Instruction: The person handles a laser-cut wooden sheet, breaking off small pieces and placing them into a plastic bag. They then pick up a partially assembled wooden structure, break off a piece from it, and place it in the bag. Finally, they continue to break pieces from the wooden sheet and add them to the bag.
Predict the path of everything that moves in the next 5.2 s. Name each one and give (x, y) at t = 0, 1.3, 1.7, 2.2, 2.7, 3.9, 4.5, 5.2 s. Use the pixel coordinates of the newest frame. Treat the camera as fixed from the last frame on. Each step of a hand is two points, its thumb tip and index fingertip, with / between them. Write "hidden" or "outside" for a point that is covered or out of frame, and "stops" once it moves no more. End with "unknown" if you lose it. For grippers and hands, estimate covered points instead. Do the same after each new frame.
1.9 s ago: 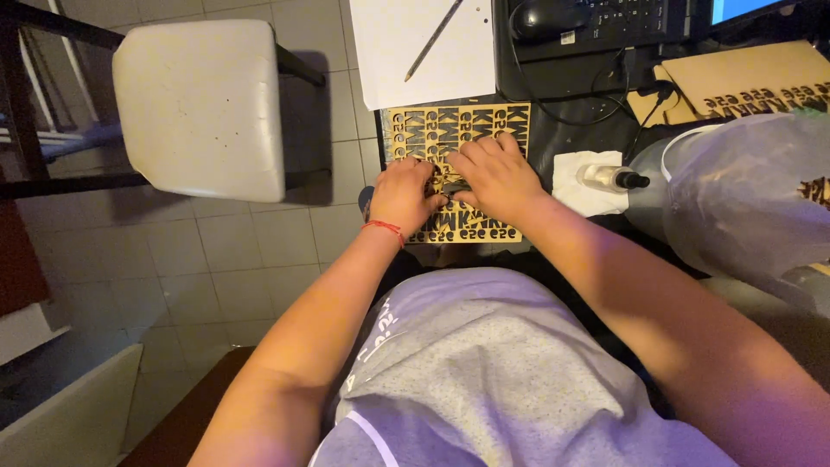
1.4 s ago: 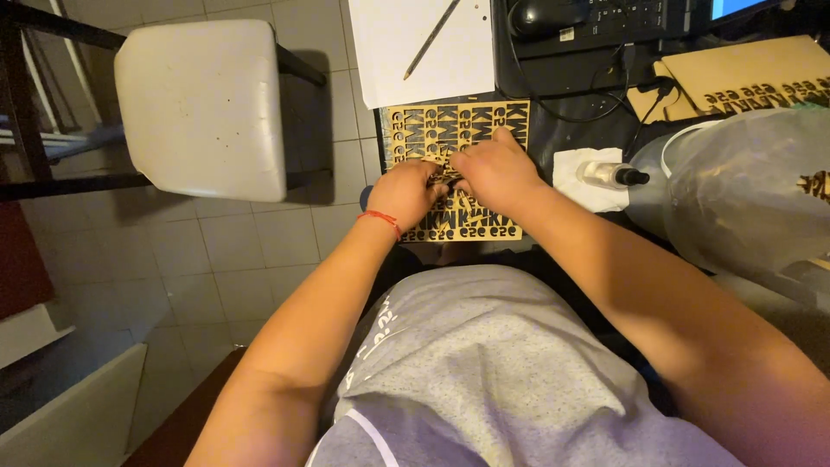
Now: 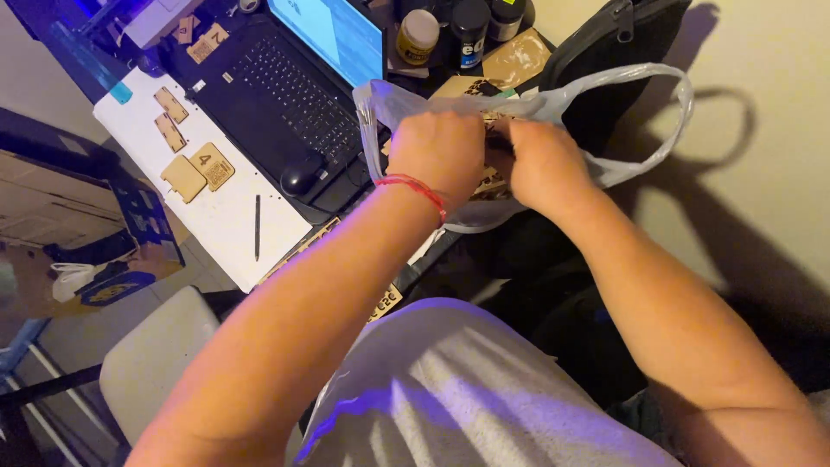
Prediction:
left hand: (466, 140)/(462, 153) (385, 227)/(444, 189) (313, 352)/(313, 335) (365, 313)/(360, 304) (338, 303)/(339, 292) (291, 322)/(273, 307) (325, 335)/(315, 322) (327, 334)/(318, 327)
right hand: (503, 149)/(495, 143) (475, 145)/(487, 107) (408, 300)/(397, 284) (372, 289)/(367, 281) (370, 286)/(370, 283) (391, 276)/(392, 274) (390, 275)/(392, 264) (376, 283)/(374, 277)

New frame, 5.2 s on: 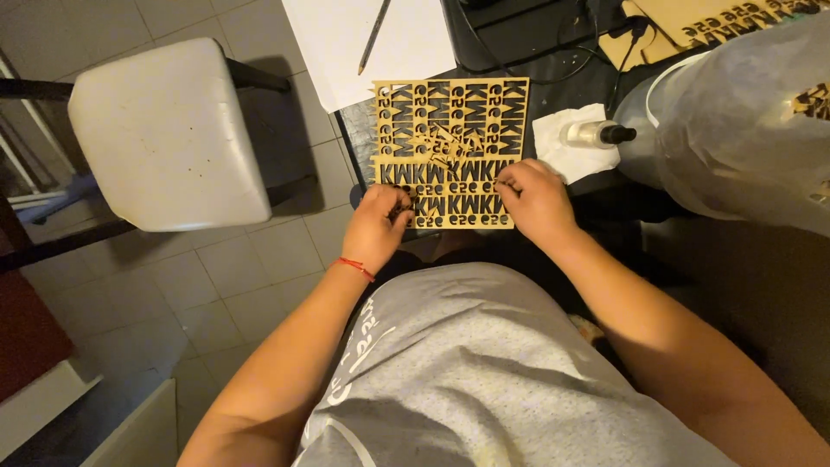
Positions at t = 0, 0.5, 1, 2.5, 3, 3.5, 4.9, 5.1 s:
laser-cut wooden letter sheet: (450, 154) (450, 154) (450, 154) (450, 154) (450, 154) (450, 154) (452, 164) (448, 171)
small wooden cutout bits: (499, 185) (477, 206) (493, 193) (494, 191) (498, 189) outside hidden hidden
bunch of thin wooden offcuts: (453, 147) (453, 147) (453, 147) (456, 149) (452, 147) outside hidden hidden
left hand: (411, 214)/(406, 202) (467, 201)/(473, 190) (430, 219)/(425, 208) (450, 177)/(456, 140) (461, 166)/(457, 142) outside (397, 189)/(371, 179) (399, 185)/(384, 178)
right hand: (499, 186)/(501, 177) (483, 185)/(474, 192) (516, 163)/(480, 170) (500, 167)/(475, 171) (501, 165)/(477, 171) outside (517, 174)/(528, 149) (506, 166)/(513, 156)

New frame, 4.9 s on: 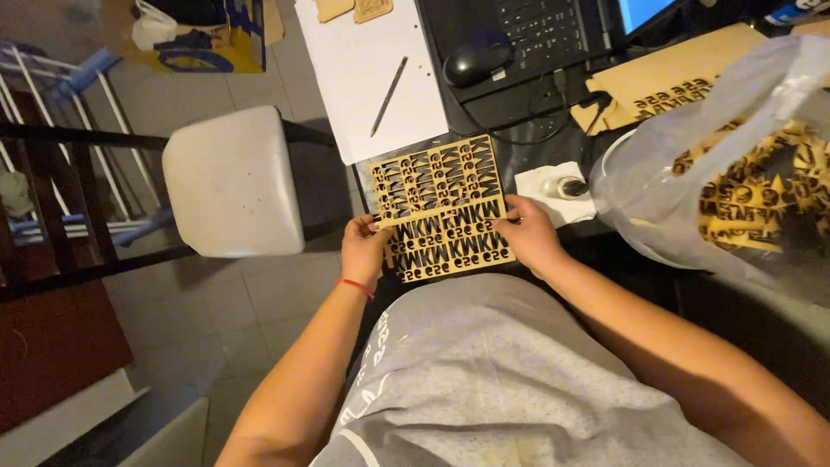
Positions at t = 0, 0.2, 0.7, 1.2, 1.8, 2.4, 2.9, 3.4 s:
laser-cut wooden letter sheet: (441, 209) (437, 215) (425, 208) (401, 207) (432, 198) (444, 184) (459, 216) (457, 216)
left hand: (393, 227)/(374, 219) (396, 225)/(386, 218) (385, 218)/(380, 210) (359, 219)/(361, 204) (426, 207)/(403, 179) (394, 188)/(363, 154) (390, 224)/(386, 209) (378, 230)/(399, 217)
right hand: (494, 220)/(508, 198) (484, 212)/(495, 204) (472, 203)/(488, 190) (472, 209)/(471, 190) (506, 230)/(479, 195) (500, 206)/(490, 191) (507, 220)/(486, 208) (506, 202)/(502, 184)

